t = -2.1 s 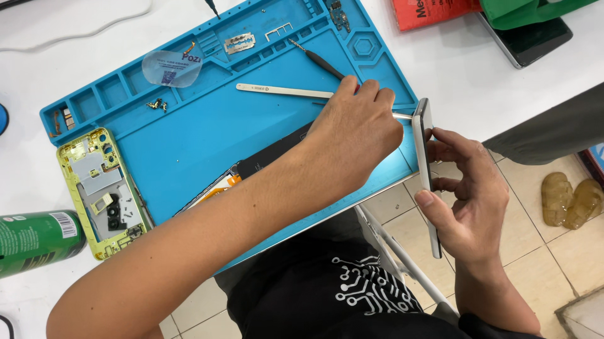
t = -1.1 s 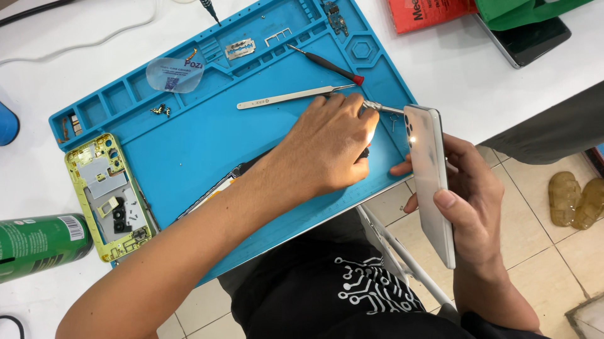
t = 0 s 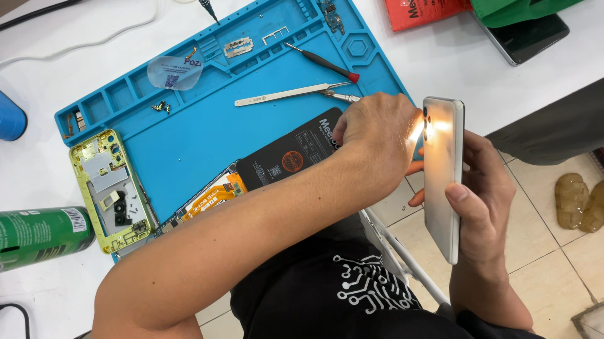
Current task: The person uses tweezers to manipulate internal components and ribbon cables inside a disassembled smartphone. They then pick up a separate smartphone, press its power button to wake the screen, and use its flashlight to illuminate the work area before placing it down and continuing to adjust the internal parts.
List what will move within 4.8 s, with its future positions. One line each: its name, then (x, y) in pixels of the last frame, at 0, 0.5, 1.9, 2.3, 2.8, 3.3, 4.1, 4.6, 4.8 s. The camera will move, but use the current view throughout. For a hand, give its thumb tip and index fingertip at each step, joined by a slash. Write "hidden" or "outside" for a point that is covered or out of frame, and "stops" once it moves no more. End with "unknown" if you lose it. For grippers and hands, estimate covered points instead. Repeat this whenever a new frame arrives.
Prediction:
white smartphone: (443, 177) (440, 176) (394, 176) (394, 178) (391, 178) (385, 172) (379, 162) (413, 172) (417, 176)
clear printed Meetoo protective film: (297, 156) (297, 156) (331, 149) (257, 159) (318, 163) (276, 158) (238, 164) (217, 162) (205, 156)
left hand: (392, 168)/(388, 147) (361, 142)/(380, 138) (347, 156)/(337, 153) (350, 142)/(343, 151) (311, 141)/(325, 153) (252, 174)/(264, 184) (217, 206)/(223, 197) (221, 202)/(242, 175) (215, 211)/(224, 191)
right hand: (452, 185)/(444, 135) (444, 186)/(442, 137) (395, 193)/(411, 112) (396, 193)/(411, 112) (391, 195)/(410, 114) (379, 192)/(406, 114) (375, 191)/(405, 111) (419, 212)/(429, 135) (417, 217)/(435, 142)

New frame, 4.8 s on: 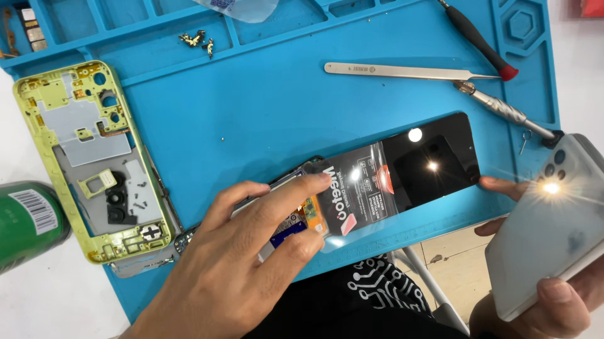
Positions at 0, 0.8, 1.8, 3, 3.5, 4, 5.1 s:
white smartphone: (549, 224) (484, 242) (496, 220) (499, 189) (553, 205) hidden outside
clear printed Meetoo protective film: (355, 192) (363, 184) (358, 186) (371, 188) (443, 189) (481, 223) (481, 223)
left hand: (306, 248)/(326, 222) (310, 258)/(333, 222) (308, 245)/(324, 231) (324, 246)/(334, 228) (408, 244)/(423, 204) (364, 254)/(376, 212) (461, 204)/(478, 168)
right hand: (546, 279)/(586, 187) (458, 258)/(600, 257) (485, 277)/(537, 178) (485, 241)/(557, 207) (541, 247)/outside unknown

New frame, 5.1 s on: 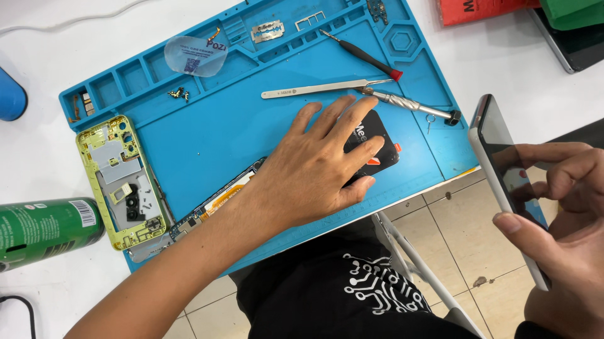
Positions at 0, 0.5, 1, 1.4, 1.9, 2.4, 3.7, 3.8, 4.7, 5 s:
white smartphone: (510, 184) (482, 173) (441, 186) (330, 212) (305, 221) (294, 229) (419, 39) (418, 35) (422, 41) (399, 69)
disassembled phone body with orange ribbon cable: (217, 202) (217, 202) (217, 202) (217, 202) (217, 202) (217, 202) (217, 202) (217, 202) (230, 220) (236, 214)
left hand: (369, 176)/(372, 146) (317, 182)/(328, 125) (386, 271)/(394, 216) (288, 218)/(339, 182) (261, 212)/(333, 191) (245, 214)/(324, 189) (174, 311)/(168, 248) (176, 309)/(174, 251) (196, 283)/(176, 263) (218, 278)/(190, 255)
right hand: (497, 217)/(554, 198) (469, 198)/(521, 189) (420, 211)/(473, 196) (334, 245)/(370, 164) (359, 294)/(325, 225) (352, 318)/(333, 255) (404, 78)/(438, 54) (398, 74)/(441, 48) (412, 66)/(456, 17) (383, 92)/(394, 85)

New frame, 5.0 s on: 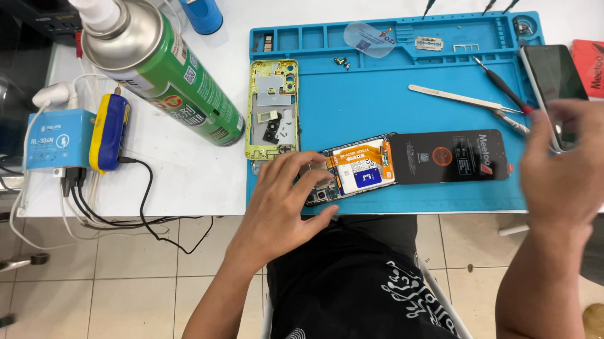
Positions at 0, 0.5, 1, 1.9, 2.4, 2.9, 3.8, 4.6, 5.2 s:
black replacement phone screen: (448, 156) (448, 156) (448, 156) (448, 156) (461, 157) stops
left hand: (336, 206)/(326, 176) (336, 201)/(324, 157) (336, 200)/(321, 151) (347, 171)/(348, 157) (380, 157)/(381, 155) (381, 156)/(383, 154) (383, 156)/(382, 155) (383, 155)/(384, 155) (382, 160)/(384, 161)
right hand: (529, 115)/(546, 110) (339, 180)/(338, 179) (344, 178)/(337, 176) (414, 140)/(409, 139) (391, 151)/(387, 150) (391, 152)/(387, 150) (393, 150)/(384, 149) (392, 151)/(386, 150) (390, 152)/(386, 154)

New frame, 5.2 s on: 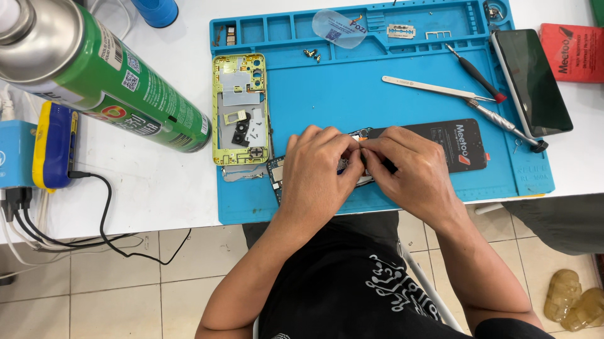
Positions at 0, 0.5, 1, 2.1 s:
black replacement phone screen: (436, 147) (435, 147) (422, 151) (504, 142)
clear printed Meetoo protective film: (440, 147) (440, 147) (423, 151) hidden
left hand: (356, 155)/(358, 156) (355, 154)/(357, 156) (361, 159)/(361, 136) (362, 154)/(363, 142)
right hand: (364, 147)/(360, 149) (367, 147)/(361, 147) (390, 187)/(386, 129) (548, 150)/(484, 96)

